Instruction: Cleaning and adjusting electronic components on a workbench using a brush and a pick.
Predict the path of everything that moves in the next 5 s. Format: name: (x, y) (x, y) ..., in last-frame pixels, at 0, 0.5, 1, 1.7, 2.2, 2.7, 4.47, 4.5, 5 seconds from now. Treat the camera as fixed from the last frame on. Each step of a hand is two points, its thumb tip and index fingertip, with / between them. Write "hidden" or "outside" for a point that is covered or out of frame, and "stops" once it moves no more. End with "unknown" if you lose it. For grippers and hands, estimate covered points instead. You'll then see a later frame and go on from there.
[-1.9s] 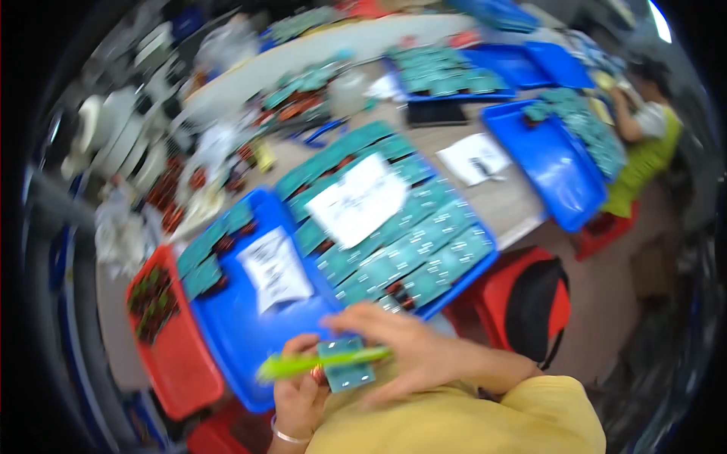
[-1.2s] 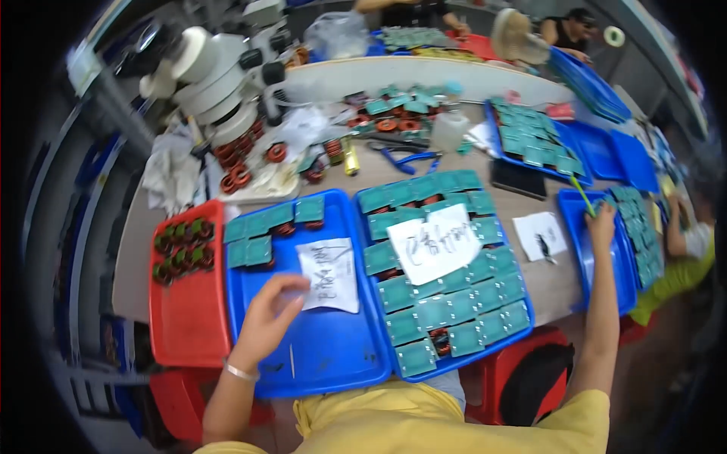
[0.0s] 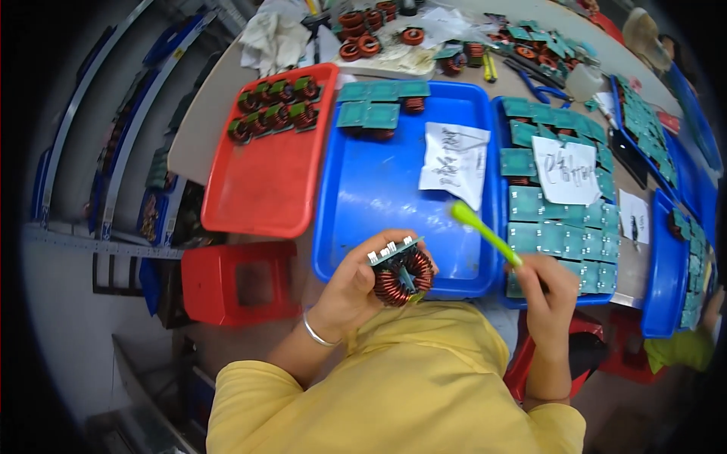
green cleaning brush: (488, 235) (425, 278) (463, 236) (463, 215) (424, 221) (436, 215) (423, 264) (432, 246) (477, 206)
copper coil on green board: (401, 271) (371, 272) (379, 273) (375, 265) (400, 285) (409, 285) (386, 240) (386, 239) (406, 256)
left hand: (361, 268)/(419, 236) (327, 268)/(393, 236) (326, 243)/(404, 242) (326, 240)/(395, 230) (353, 251)/(425, 255) (367, 256)/(422, 254) (350, 240)/(370, 193) (350, 237)/(371, 193) (374, 253)/(405, 210)
right hand: (515, 267)/(514, 263) (462, 300)/(463, 299) (489, 272)/(481, 281) (439, 316)/(455, 249) (405, 325)/(422, 254) (412, 328)/(429, 253) (489, 262)/(487, 259) (482, 268)/(479, 265) (449, 285)/(470, 236)

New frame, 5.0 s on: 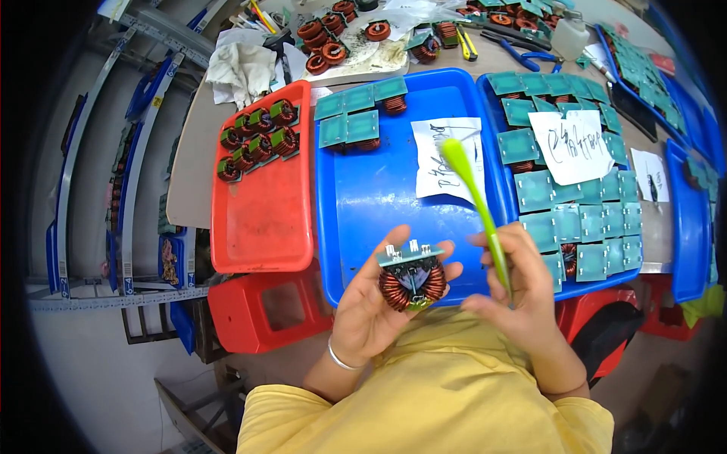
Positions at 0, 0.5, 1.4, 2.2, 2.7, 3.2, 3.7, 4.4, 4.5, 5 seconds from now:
green cleaning brush: (480, 209) (461, 215) (438, 224) (404, 270) (414, 352) (490, 238) (503, 227) (534, 230) (527, 227) (526, 235)
copper coil on green board: (411, 278) (423, 292) (431, 298) (353, 277) (363, 276) (452, 301) (538, 313) (602, 318) (599, 315) (575, 308)
left hand: (375, 285)/(405, 226) (379, 294)/(435, 257) (389, 295)/(431, 264) (312, 231)/(380, 246) (326, 226)/(380, 247) (398, 227)/(474, 246) (453, 232)/(518, 266) (510, 259)/(543, 256) (514, 258)/(548, 260) (479, 263)/(510, 268)
right hand: (462, 300)/(478, 244) (440, 324)/(457, 257) (431, 343)/(457, 259) (450, 301)/(456, 286) (470, 343)/(470, 337) (485, 322)/(494, 248) (520, 276)/(503, 251) (565, 276)/(537, 279) (561, 278)/(536, 281) (556, 296)/(545, 273)

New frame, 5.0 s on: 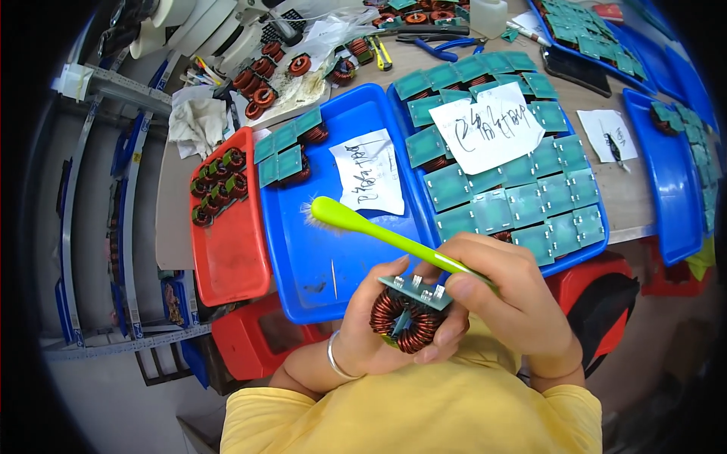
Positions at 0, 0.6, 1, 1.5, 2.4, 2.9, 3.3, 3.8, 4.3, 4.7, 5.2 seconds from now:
green cleaning brush: (398, 239) (650, 79) (642, 86) (657, 86) (351, 249) (348, 240) (356, 300) (377, 246) (367, 241) (345, 287) (355, 220)
copper coil on green board: (409, 313) (651, 106) (650, 112) (654, 110) (634, 114) stops
copper coil on green board: (291, 165) (291, 165) (291, 165) (292, 169) (313, 300) (304, 292) (294, 289) (293, 283) (291, 284) (299, 284) (312, 299)
left hand: (384, 270)/(430, 269) (324, 227)/(343, 204) (290, 180)/(270, 159) (308, 186)/(288, 154) (338, 326)/(301, 271) (267, 301)/(323, 263) (263, 302)/(317, 260) (268, 298)/(306, 256) (269, 297)/(298, 256) (265, 292)/(306, 255) (272, 302)/(336, 268)
right hand: (440, 297)/(436, 273) (641, 112)/(655, 104) (647, 113)/(655, 102) (659, 114)/(666, 103) (390, 266)/(399, 255) (386, 258)/(394, 250) (397, 303)/(405, 297) (409, 267)/(416, 264) (401, 266)/(406, 263) (378, 299)/(385, 291) (368, 282)/(369, 250)

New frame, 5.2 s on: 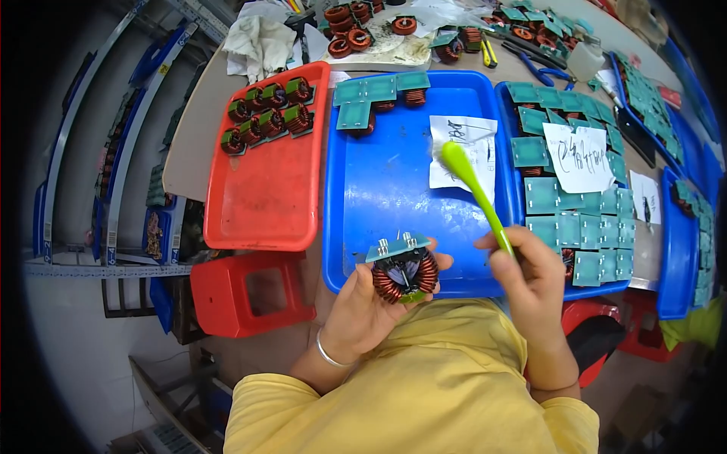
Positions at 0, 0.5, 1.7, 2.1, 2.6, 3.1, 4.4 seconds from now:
green cleaning brush: (479, 196) (444, 210) (460, 215) (478, 280) (483, 260) (440, 296) (483, 203)
copper coil on green board: (403, 269) (420, 284) (440, 307) (445, 280) (416, 264) (406, 258) (412, 268)
left hand: (352, 263)/(421, 241) (361, 267)/(447, 258) (433, 369)/(430, 262) (455, 316)/(444, 245) (435, 299)/(403, 242) (416, 301)/(371, 217) (426, 303)/(385, 235)
right hand: (476, 263)/(482, 232) (430, 319)/(439, 244) (441, 350)/(468, 263) (506, 305)/(528, 260) (523, 278)/(536, 266) (498, 289)/(502, 285) (500, 255)/(504, 254)

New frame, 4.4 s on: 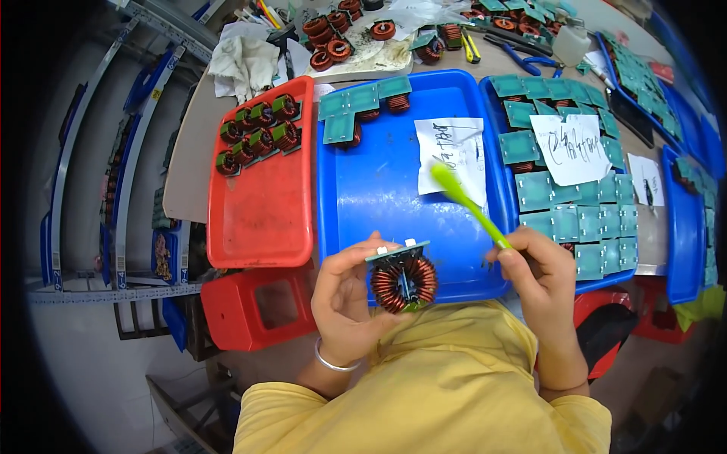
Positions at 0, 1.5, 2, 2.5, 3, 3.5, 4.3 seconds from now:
green cleaning brush: (471, 207) (466, 220) (445, 235) (466, 263) (490, 256) (694, 169) (682, 147)
copper coil on green board: (402, 278) (439, 293) (435, 293) (406, 281) (438, 280) (692, 183) (682, 162)
left hand: (419, 311)/(372, 248) (436, 337)/(408, 260) (442, 332)/(418, 266) (425, 311)/(378, 258) (430, 305)/(407, 276) (371, 199)/(363, 153) (344, 154)/(334, 117)
right hand: (492, 258)/(497, 256) (443, 334)/(466, 259) (452, 328)/(469, 260) (505, 284)/(511, 275) (483, 318)/(500, 240) (677, 186)/(693, 180) (684, 179)/(691, 163)

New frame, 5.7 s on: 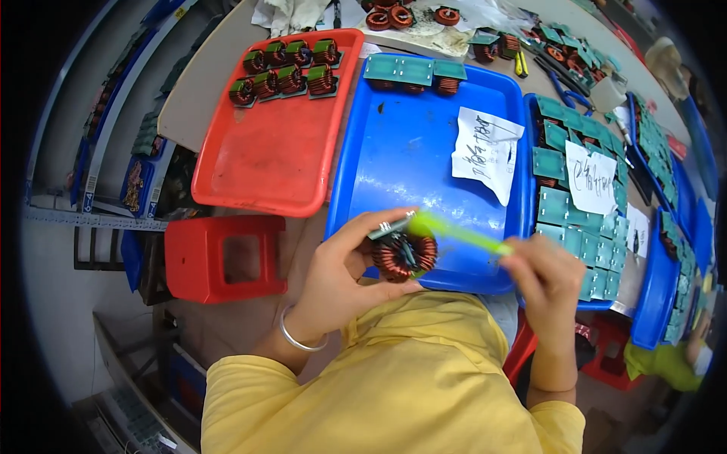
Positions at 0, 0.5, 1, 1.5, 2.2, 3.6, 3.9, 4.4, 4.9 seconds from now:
green cleaning brush: (460, 233) (416, 337) (474, 204) (456, 226) (559, 228) (504, 224) (464, 277) (504, 210) (546, 231)
copper coil on green board: (402, 249) (406, 239) (432, 259) (455, 282) (495, 288) (443, 257) (440, 246) (467, 274) (483, 285)
left hand: (415, 293)/(403, 209) (421, 281)/(412, 202) (438, 315)/(435, 220) (466, 326)/(460, 248) (476, 333)/(485, 234) (440, 295)/(422, 216) (434, 290)/(414, 221) (456, 319)/(447, 246) (460, 337)/(462, 248)
right hand: (509, 256)/(511, 250) (477, 320)/(479, 311) (443, 308)/(457, 233) (462, 326)/(446, 254) (481, 334)/(510, 251) (531, 263)/(537, 259) (506, 298)/(507, 290) (469, 312)/(488, 233) (472, 327)/(507, 256)

